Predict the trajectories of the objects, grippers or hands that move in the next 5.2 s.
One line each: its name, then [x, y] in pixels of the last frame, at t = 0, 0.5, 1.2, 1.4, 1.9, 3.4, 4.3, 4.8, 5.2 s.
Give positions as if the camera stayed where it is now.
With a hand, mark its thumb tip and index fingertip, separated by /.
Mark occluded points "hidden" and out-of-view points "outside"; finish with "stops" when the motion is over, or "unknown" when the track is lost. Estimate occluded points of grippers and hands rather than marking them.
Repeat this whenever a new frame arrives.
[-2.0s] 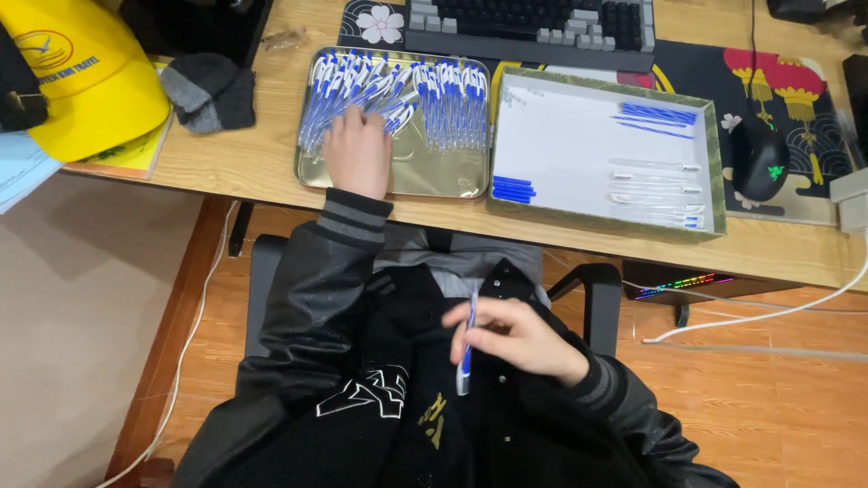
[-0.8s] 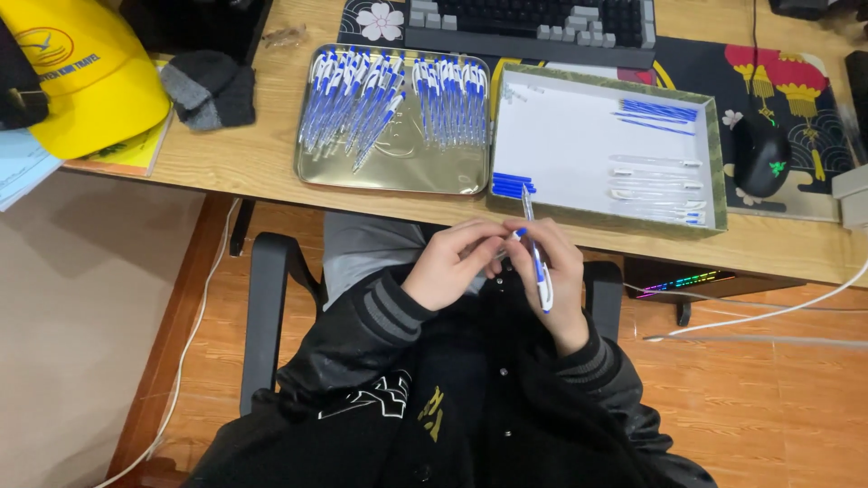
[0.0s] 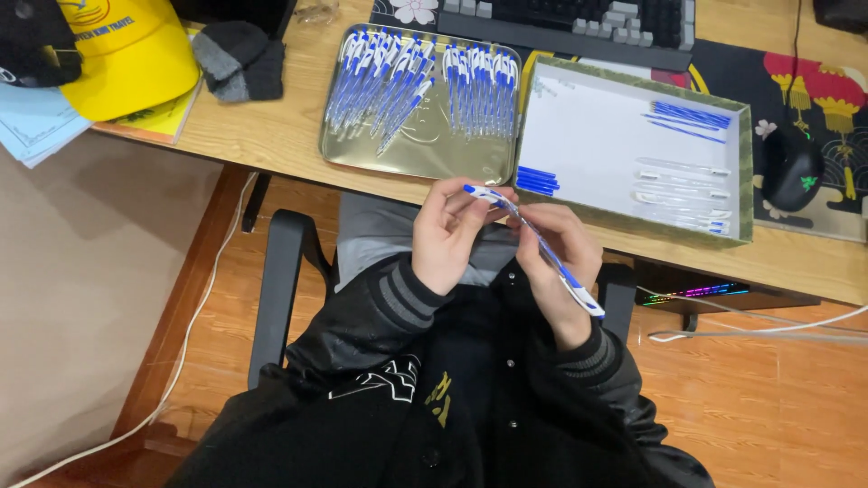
blue and white click pen: [556, 264] [556, 268] [553, 261] [573, 261] [564, 200] [597, 207] [706, 187] [735, 218] [748, 212]
click pen with clear barrel: [499, 202] [498, 202] [514, 222] [526, 225] [509, 212] [574, 147] [661, 162] [680, 165] [680, 165]
blue pen plunger: [469, 188] [468, 194] [522, 218] [540, 218] [531, 176] hidden hidden hidden hidden
thin blue ink refill: hidden hidden hidden hidden hidden [524, 208] [522, 170] stops
left hand: [484, 201]/[482, 183] [487, 202]/[482, 185] [518, 228]/[513, 208] [524, 229]/[528, 216] [512, 218]/[514, 204] [512, 222]/[522, 218] [501, 213]/[510, 208] stops
right hand: [520, 223]/[523, 212] [516, 221]/[512, 212] [517, 219]/[512, 204] [537, 216]/[532, 213] [539, 178]/[537, 173] [550, 166]/[553, 161] [683, 172]/[683, 163] [712, 204]/[710, 198] [723, 188]/[721, 181]

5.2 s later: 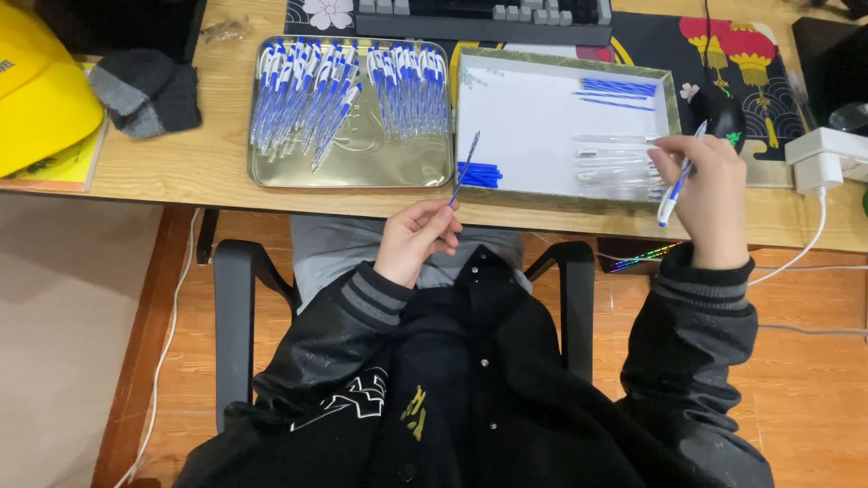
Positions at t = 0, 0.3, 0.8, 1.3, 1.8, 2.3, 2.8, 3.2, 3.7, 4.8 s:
blue and white click pen: [681, 176] [575, 204] [526, 97] [493, 82] [499, 162] [543, 119] [654, 115] [631, 111] [612, 104] [569, 112]
thin blue ink refill: [464, 168] [498, 198] [487, 176] [477, 168] [425, 152] [505, 93] [633, 90] hidden hidden hidden
left hand: [450, 212]/[459, 208] [467, 227]/[470, 219] [459, 218]/[469, 214] [452, 213]/[463, 211] [433, 201]/[445, 199] [442, 210]/[460, 204] [445, 209]/[459, 213] [444, 210]/[458, 213] [445, 210]/[459, 214] [352, 134]/[345, 127]
right hand: [655, 156]/[653, 150] [521, 184]/[507, 167] [503, 85]/[513, 93] [489, 83]/[495, 72] [446, 150]/[423, 149] [517, 101]/[515, 96] [654, 107]/[648, 106] [633, 107]/[627, 101] [620, 99]/[605, 97] [552, 102]/[547, 89]

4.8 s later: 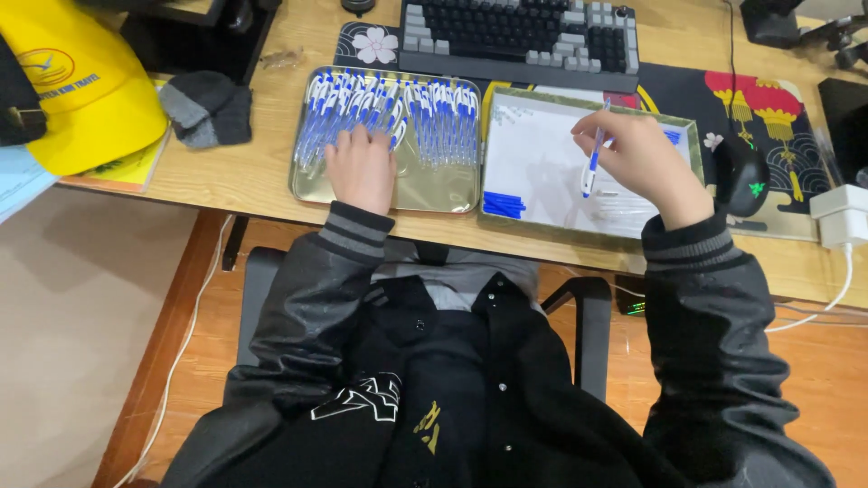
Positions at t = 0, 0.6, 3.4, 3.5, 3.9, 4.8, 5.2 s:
blue and white click pen: [595, 149] [546, 271] [437, 165] [440, 167] [433, 162] stops
blue and white click pen: [384, 138] [480, 256] [385, 168] [385, 175] [378, 171] stops
small navy bottle cap: hidden hidden hidden hidden hidden [589, 281] [568, 293]
left hand: [387, 155]/[381, 149] [485, 259]/[489, 242] [426, 182]/[425, 158] [424, 179]/[425, 163] [427, 166]/[437, 153] [613, 301]/[628, 259] [575, 320]/[599, 287]
right hand: [580, 139]/[575, 127] [505, 240]/[502, 231] unknown

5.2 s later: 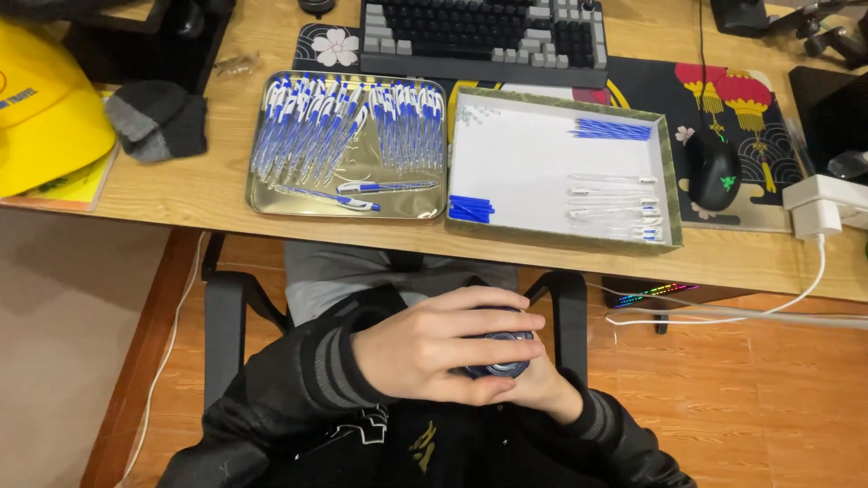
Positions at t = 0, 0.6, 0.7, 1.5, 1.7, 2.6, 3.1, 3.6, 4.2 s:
translucent water bottle with navy top: [502, 358] [490, 367] [484, 368] [600, 363] [637, 347] [683, 369] [689, 374] [641, 373] [500, 353]
small navy bottle cap: [503, 358] [485, 372] [429, 333] [278, 251] [281, 250] [293, 251] [304, 253] [317, 294] [484, 373]
left hand: [511, 389]/[536, 351] [488, 385]/[510, 340] [431, 356]/[469, 302] [254, 245]/[290, 223] [254, 242]/[292, 220] [276, 250]/[300, 218] [306, 266]/[309, 223] [332, 319]/[318, 272] [506, 421]/[502, 387]
right hand: [613, 424]/[628, 368] [449, 402]/[489, 312] [452, 412]/[489, 308] [503, 471]/[717, 434] [508, 455]/[791, 469] [516, 475]/outside [518, 479]/outside [510, 478]/[788, 473] [481, 392]/[481, 299]

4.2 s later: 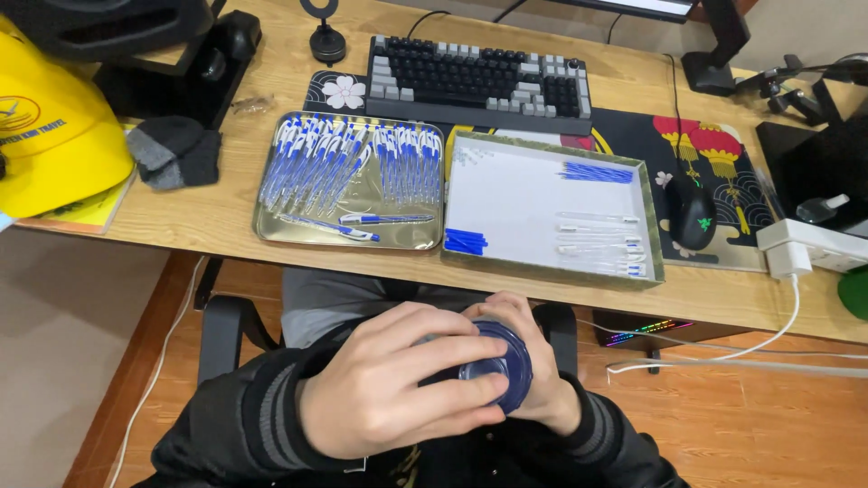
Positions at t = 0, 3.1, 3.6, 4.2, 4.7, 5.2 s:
blue and white click pen: [387, 218] [387, 218] [387, 218] [393, 213] [413, 290] [515, 276]
left hand: [501, 417]/[497, 385] [405, 249]/[418, 237] [402, 224]/[402, 213] [397, 217]/[396, 209] [422, 286]/[408, 273] [349, 222]/[356, 221]

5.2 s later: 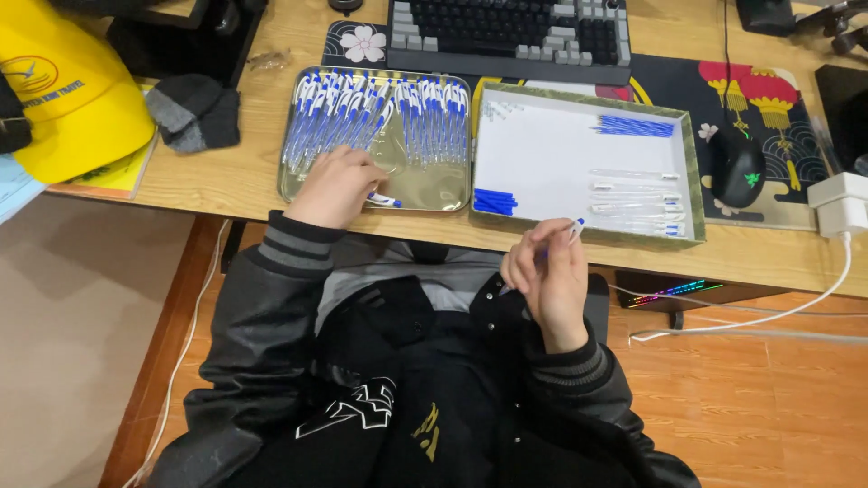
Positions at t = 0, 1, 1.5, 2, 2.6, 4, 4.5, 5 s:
blue and white click pen: [556, 241] [537, 295] [541, 291] [524, 300] [518, 286] [495, 300] stops
blue and white click pen: [361, 195] [420, 240] [453, 235] [459, 235] [462, 230] [467, 231] [475, 229] [463, 232]
left hand: [375, 187]/[381, 186] [443, 250]/[435, 219] [463, 241]/[449, 207] [459, 236]/[457, 218] [457, 233]/[463, 217] [452, 235]/[462, 212] [434, 230]/[463, 214] [449, 237]/[456, 211]
right hand: [572, 229]/[536, 244] [544, 266]/[496, 289] [508, 267]/[499, 250] [477, 255]/[468, 242] [475, 247]/[476, 236] [461, 252]/[459, 236] [462, 254]/[458, 238] [466, 252]/[468, 238]

